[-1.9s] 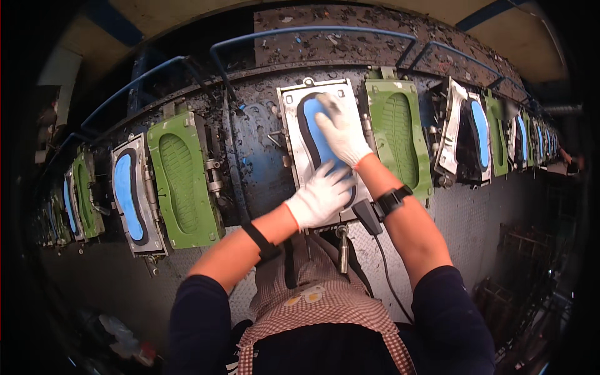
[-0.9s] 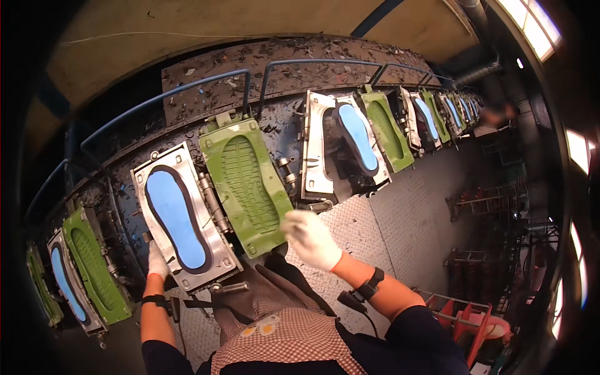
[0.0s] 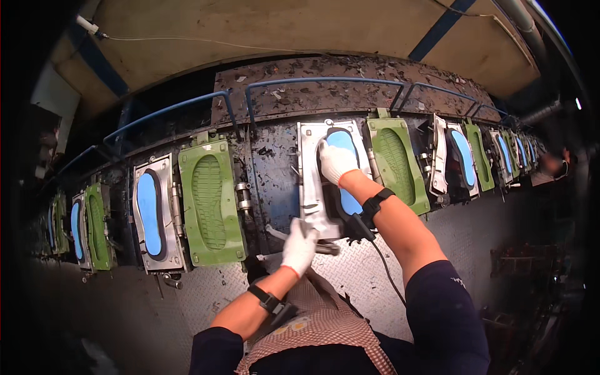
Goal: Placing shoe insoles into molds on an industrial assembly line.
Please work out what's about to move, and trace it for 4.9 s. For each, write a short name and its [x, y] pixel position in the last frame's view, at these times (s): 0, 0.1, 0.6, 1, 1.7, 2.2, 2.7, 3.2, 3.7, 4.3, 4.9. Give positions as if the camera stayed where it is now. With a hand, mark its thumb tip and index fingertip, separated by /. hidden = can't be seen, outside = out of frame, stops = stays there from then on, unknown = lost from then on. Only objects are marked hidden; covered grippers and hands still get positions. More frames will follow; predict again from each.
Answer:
blue insole with black rim: [345, 172] [334, 180] [331, 176] [333, 173] [335, 185] [327, 188] [317, 191] [329, 187] [332, 185] [336, 181] [338, 173]
metal mold locking lever: [326, 248] [326, 248] [326, 248] [326, 248] [326, 248] [352, 280] [357, 259] [377, 242] stops
left hand: [307, 227]/[285, 212] [339, 239]/[307, 220] [346, 214]/[344, 201] [348, 215]/[341, 207] [351, 230]/[354, 212] [349, 231]/[366, 209] [259, 176]/[270, 177] [328, 146]/[323, 139] [330, 146]/[328, 142] [330, 142]/[327, 140] [305, 132]/[297, 133]
right hand: [325, 153]/[326, 149] [324, 150]/[322, 138] [353, 213]/[349, 200] [347, 203]/[348, 203] [318, 154]/[325, 147] [366, 264]/[368, 259] [366, 249]/[366, 241] [333, 137]/[331, 139] [333, 143]/[330, 146] [342, 150]/[340, 150] [449, 225]/[449, 220]

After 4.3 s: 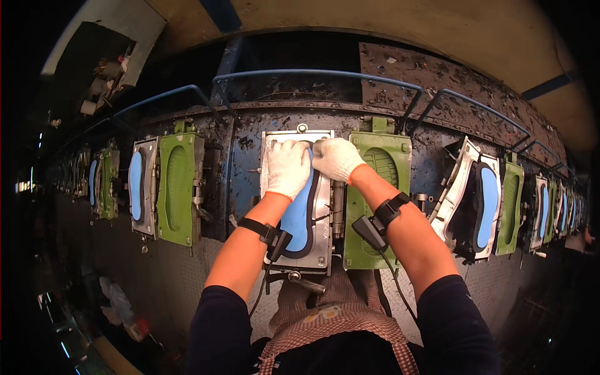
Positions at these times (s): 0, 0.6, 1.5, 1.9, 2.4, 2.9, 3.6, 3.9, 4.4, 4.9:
blue insole with black rim: [487, 206] [487, 206] [495, 217] [492, 217] [498, 213] [495, 217] [507, 216] stops
hinged silver mold frame: [454, 190] [454, 190] [466, 211] [481, 214] [492, 217] stops
metal mold locking lever: hidden [479, 289] [479, 289] [479, 289] [479, 289] [479, 289] [474, 277] [481, 274] [483, 277] [487, 280]
left hand: [304, 151]/[305, 147] [283, 133]/[278, 132] [458, 253]/[435, 228] [466, 254]/[466, 233] [473, 243]/[471, 238] [471, 252]/[478, 241] [475, 222]/[482, 201] [411, 191]/[417, 195] [477, 242]/[477, 225] [470, 274]/[473, 270]
right hand: [317, 163]/[320, 161] [439, 289]/[444, 281] [485, 178]/[482, 165] [481, 198]/[486, 181] [478, 240]/[479, 235] [471, 181]/[472, 175] [468, 284]/[467, 282] [474, 279]/[474, 275] [493, 285]/[492, 273] [541, 256]/[544, 249]

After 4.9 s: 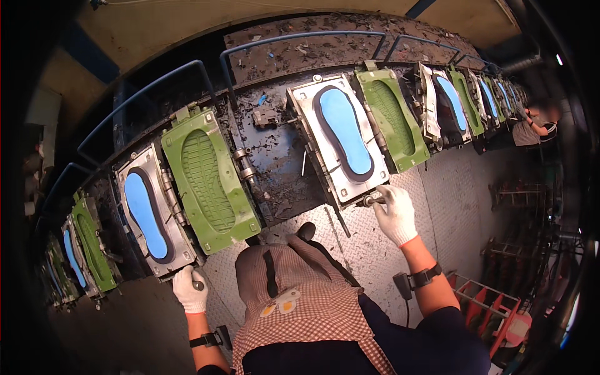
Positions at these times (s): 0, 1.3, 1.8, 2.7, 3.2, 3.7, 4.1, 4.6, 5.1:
hinged silver mold frame: [428, 105] [428, 105] [428, 105] [440, 107] [450, 104] stops
metal mold locking lever: [379, 199] [367, 206] hidden hidden hidden hidden hidden hidden hidden
left hand: [193, 272]/[191, 268] [347, 103]/[336, 95] [406, 130]/[398, 113] [454, 140]/[428, 128] [454, 130]/[454, 122] [459, 140]/[458, 128] [459, 139]/[458, 129] [466, 143]/[463, 126] [407, 94]/[402, 96]
right hand: [375, 203]/[377, 190] [428, 202]/[428, 195] [444, 100]/[443, 97] [453, 89]/[451, 78] [460, 126]/[456, 121] [457, 105]/[455, 99] [432, 88]/[431, 83] [472, 151]/[468, 154] [474, 151]/[466, 150]

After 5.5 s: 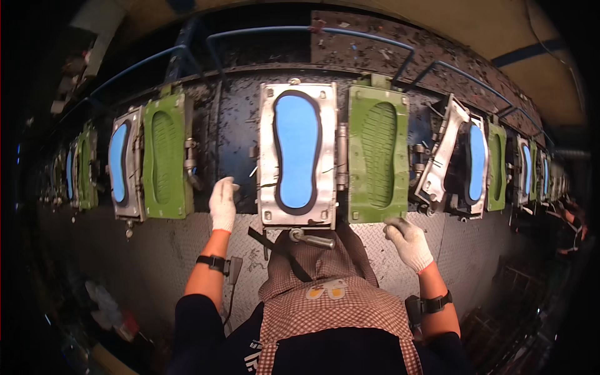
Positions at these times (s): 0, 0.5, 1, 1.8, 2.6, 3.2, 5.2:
blue insole with black rim: [476, 162] [471, 156] [482, 165] [491, 161] [487, 162] [493, 164] [517, 169]
hinged silver mold frame: [442, 155] [442, 155] [461, 167] [470, 160] stops
metal mold locking lever: hidden [461, 230] [461, 230] [461, 230] [461, 230] [466, 230] [482, 225]
left hand: [232, 182]/[234, 180] [422, 234]/[429, 214] [451, 208]/[430, 188] [464, 194]/[464, 188] [464, 204]/[468, 196] [466, 207]/[476, 190] [495, 150]/[497, 138]
right hand: [391, 228]/[389, 222] [455, 148]/[457, 140] [463, 145]/[460, 140] [470, 188]/[467, 184] [461, 132]/[463, 128] [459, 239]/[457, 239] [520, 210]/[521, 207]

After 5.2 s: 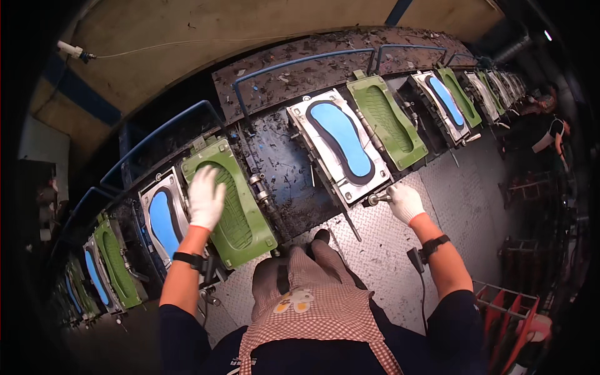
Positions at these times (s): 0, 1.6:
left hand: [222, 185]/[214, 170] [355, 156]/[336, 139]

